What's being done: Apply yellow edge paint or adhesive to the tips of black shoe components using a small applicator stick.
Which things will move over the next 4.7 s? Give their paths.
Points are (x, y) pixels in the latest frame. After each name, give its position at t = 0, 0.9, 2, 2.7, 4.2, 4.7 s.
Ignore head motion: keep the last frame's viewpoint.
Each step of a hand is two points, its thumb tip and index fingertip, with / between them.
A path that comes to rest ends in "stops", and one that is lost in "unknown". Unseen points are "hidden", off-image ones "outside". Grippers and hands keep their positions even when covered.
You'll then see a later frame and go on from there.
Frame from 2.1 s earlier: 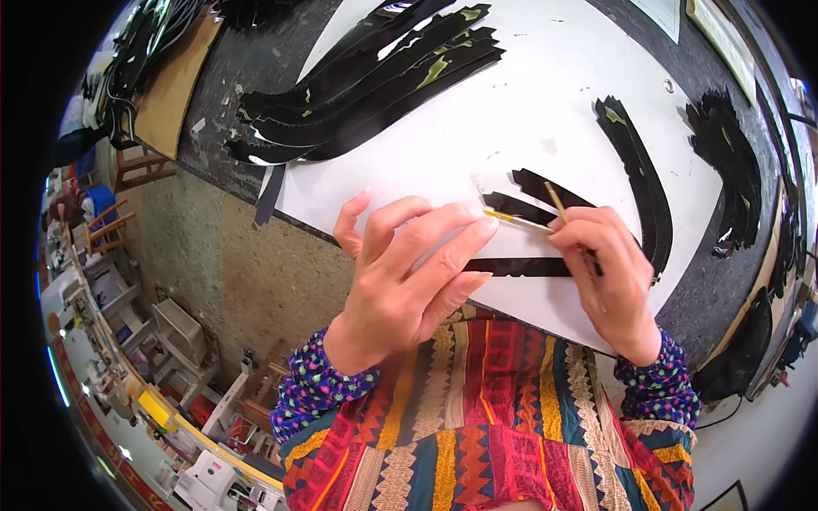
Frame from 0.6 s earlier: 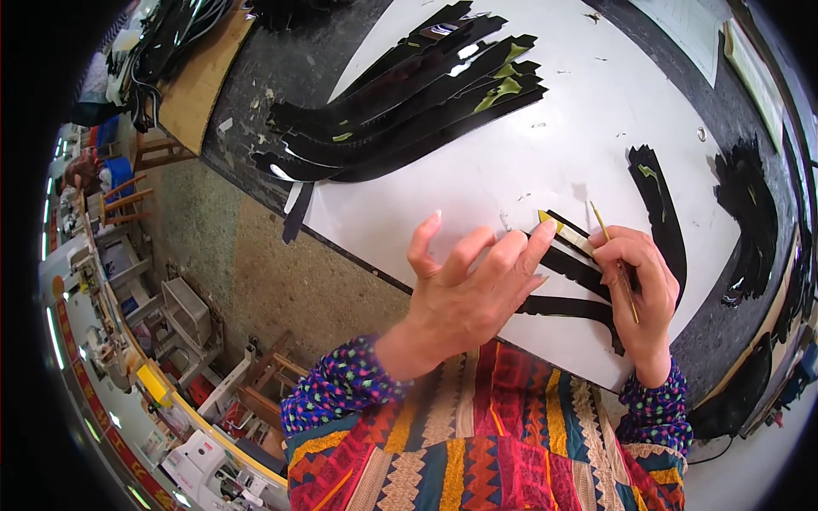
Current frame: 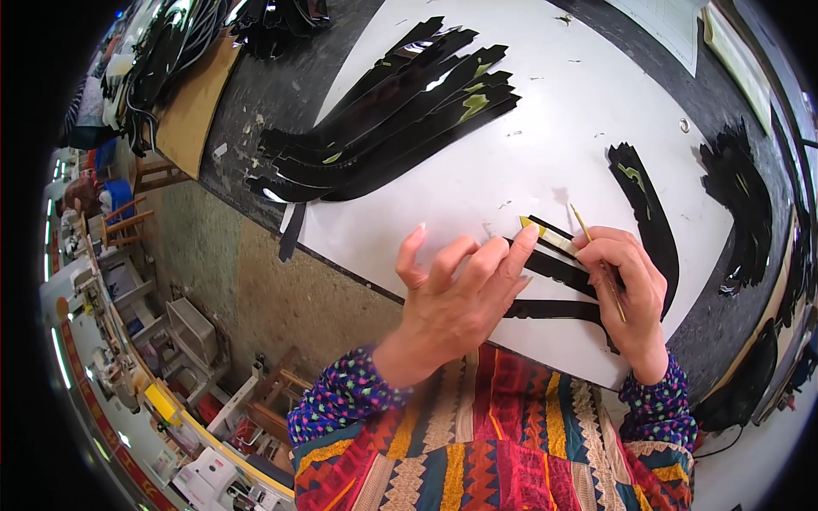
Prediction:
thin wooden applicator stick: (599, 262) (594, 264) (606, 273) (610, 264) (590, 241) (592, 250)
left hand: (509, 277)/(525, 234) (490, 269)/(528, 240) (487, 269)/(531, 241) (503, 266)/(546, 239) (488, 269)/(514, 243) (480, 272)/(507, 248)
right hand: (587, 261)/(582, 248) (582, 263)/(583, 248) (593, 270)/(598, 260) (582, 258)/(570, 248) (576, 244)/(579, 231) (580, 246)/(579, 232)

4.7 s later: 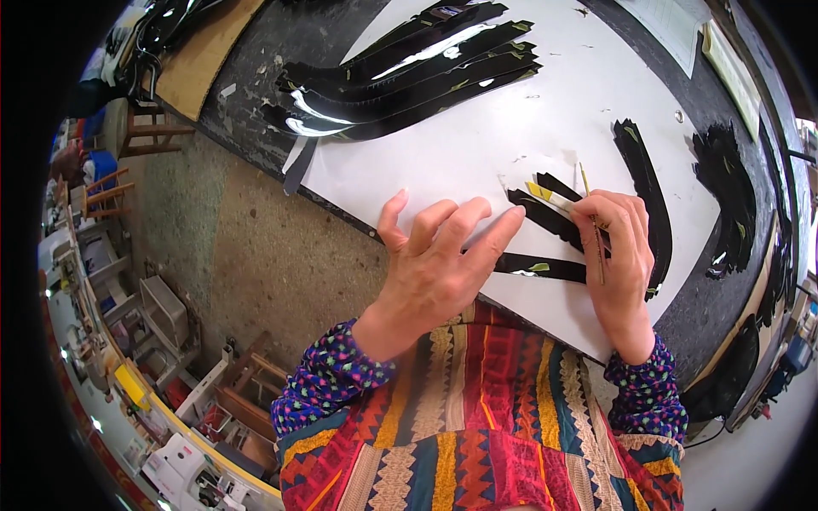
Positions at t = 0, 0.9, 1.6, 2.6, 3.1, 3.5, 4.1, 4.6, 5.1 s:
thin wooden applicator stick: (594, 221) (584, 236) (579, 230) (576, 243) (575, 245) (583, 244) (603, 247) (596, 237) (594, 232)
yellow-tipped template strip: (557, 201) (544, 218) (544, 218) (539, 219) (542, 222) (539, 219) (549, 218) stops
left hand: (479, 240)/(510, 214) (487, 246)/(512, 214) (483, 244)/(515, 210) (476, 245)/(506, 213) (470, 248)/(508, 215) (474, 245)/(511, 219) (473, 241)/(525, 217) (494, 249)/(532, 223) (492, 248)/(533, 221)
right hand: (581, 219)/(584, 201) (567, 231)/(570, 218) (569, 240)/(570, 226) (559, 245)/(563, 231) (561, 248)/(565, 232) (573, 254)/(577, 238) (590, 246)/(593, 230) (564, 225)/(555, 218) (564, 220)/(556, 215)

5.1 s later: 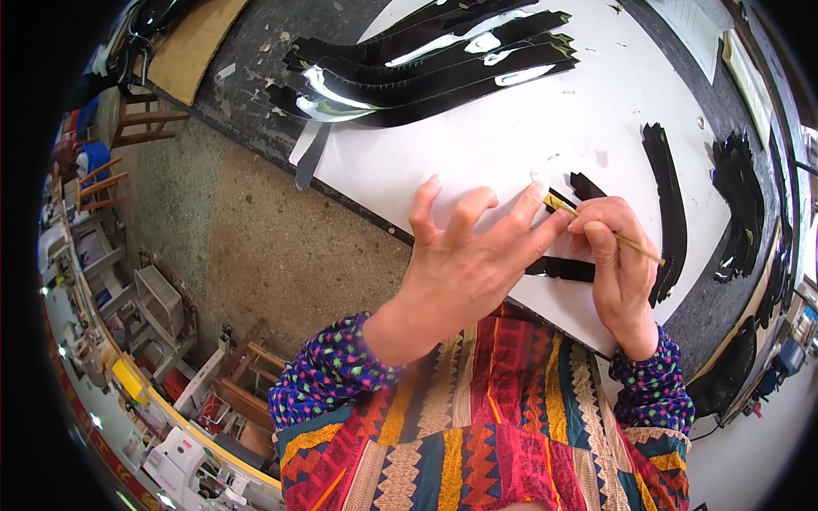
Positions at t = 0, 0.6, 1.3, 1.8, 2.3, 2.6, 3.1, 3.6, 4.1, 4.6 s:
thin wooden applicator stick: (613, 235) (596, 212) (571, 235) (568, 246) (565, 251) (566, 253) (568, 255) (566, 255) (576, 258) (575, 266)
yellow-tipped template strip: (567, 212) (556, 183) (523, 215) (526, 226) stops
curved black shoe strip: (565, 268) (545, 240) (532, 219) (543, 227) stops
left hand: (506, 244)/(550, 219) (491, 244)/(508, 223) (466, 249)/(490, 220) (484, 261)/(497, 223) (484, 267)/(498, 228) (483, 269)/(502, 230) (485, 270)/(500, 231) (486, 271)/(499, 233) (482, 266)/(494, 230) (454, 263)/(508, 238)
right hand: (585, 221)/(576, 215) (582, 206)/(588, 192) (555, 230)/(553, 218) (555, 241)/(552, 229) (555, 248)/(548, 235) (553, 247)/(550, 238) (555, 249)/(549, 239) (554, 249)/(547, 239) (562, 256)/(563, 245) (563, 263)/(564, 251)

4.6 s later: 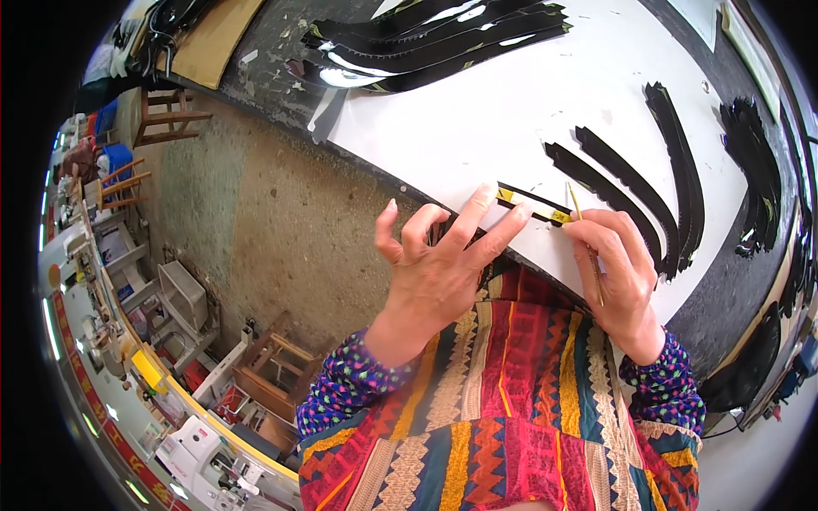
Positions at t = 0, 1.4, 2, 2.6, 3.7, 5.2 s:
thin wooden applicator stick: (587, 243) (582, 218) (574, 195) hidden (697, 306) (692, 313)
yellow-tipped template strip: (534, 207) (543, 201) (534, 193) (521, 191) (704, 278) (692, 281)
curved black shoe strip: (553, 218) (553, 218) (553, 218) (553, 218) (568, 173) hidden
small stack of curved black strips: (684, 170) (684, 170) (684, 170) (684, 170) (684, 170) (779, 185)
left hand: (465, 241)/(518, 215) (486, 244)/(532, 217) (478, 224)/(524, 197) (466, 209)/(479, 174) (572, 180)/(583, 168) (749, 169)/(772, 159)
right hand: (575, 241)/(574, 225) (545, 210)/(539, 206) (569, 205)/(569, 190) (537, 200)/(541, 187) (701, 291)/(704, 290) (687, 302)/(692, 303)

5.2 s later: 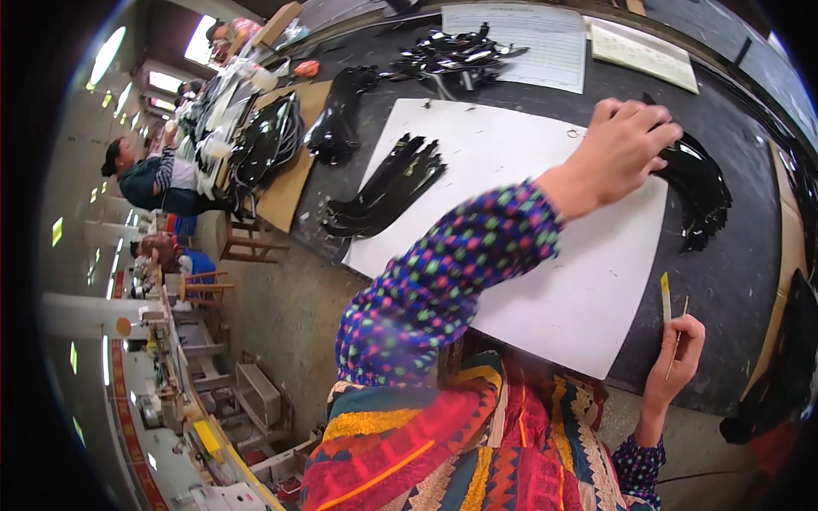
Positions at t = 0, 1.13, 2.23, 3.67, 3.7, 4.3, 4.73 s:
thin wooden applicator stick: (679, 335) (414, 189) hidden (543, 279) (543, 278) (545, 235) (526, 300)
yellow-tipped template strip: (666, 304) (633, 274) stops
curved black shoe strip: hidden hidden (485, 172) (578, 216) stops
curved black shoe strip: hidden hidden (466, 217) (539, 242) stops
curved black shoe strip: hidden hidden hidden (497, 279) (498, 279) (513, 261) (518, 271)
curved black shoe strip: hidden hidden hidden (501, 275) (501, 273) (480, 291) (493, 295)
curved black shoe strip: hidden hidden (401, 224) (495, 281) (495, 279) (481, 301) (486, 300)
left hand: (653, 165)/(666, 135) (369, 168)/(355, 169) (403, 198)/(397, 187) (493, 269)/(495, 259) (495, 269)/(497, 259) (457, 281)/(464, 271) (469, 287)/(489, 285)
right hand: (670, 327)/(674, 325) (399, 213)/(396, 181) (481, 164)/(466, 169) (515, 271)/(518, 252) (517, 269)/(520, 252) (535, 248)/(526, 240) (506, 300)/(496, 291)

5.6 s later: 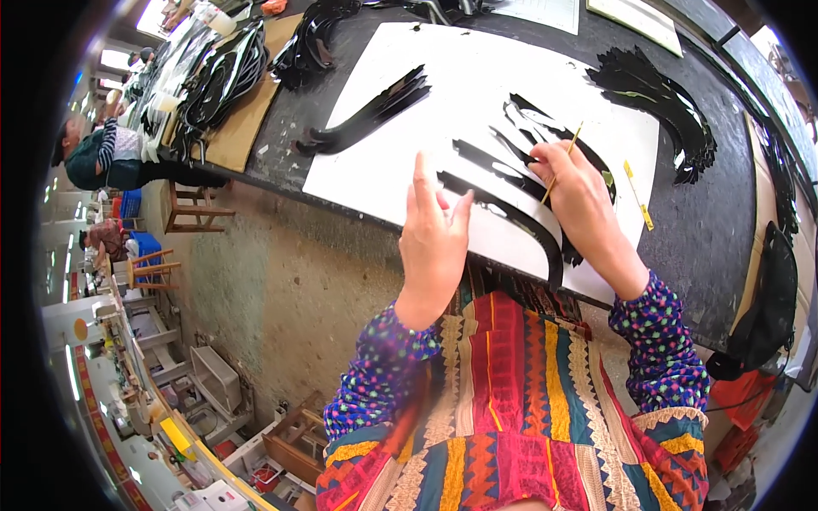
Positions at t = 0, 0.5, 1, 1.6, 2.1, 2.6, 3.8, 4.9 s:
thin wooden applicator stick: (562, 162) (624, 186) (655, 211) (667, 245) (666, 260) (656, 262) (582, 152) (579, 155)
yellow-tipped template strip: (638, 195) (636, 194) (634, 192) (635, 225) (635, 231) (637, 235) (540, 128) (538, 132)
curved black shoe strip: (578, 141) (577, 156) (575, 165) stops
curved black shoe strip: (539, 166) (545, 200) stops
left hand: (468, 197)/(421, 147) (519, 179)/(539, 155) (496, 171)/(528, 153) (494, 170)/(512, 164) (504, 169)/(521, 136) (503, 170)/(520, 134) (505, 171)/(523, 136) (500, 170)/(519, 146)
right hand: (537, 163)/(539, 152) (598, 180)/(598, 158) (629, 202)/(632, 180) (647, 243)/(652, 226) (648, 256)/(656, 241) (647, 258)/(651, 245) (571, 151)/(569, 136) (570, 154)/(565, 137)

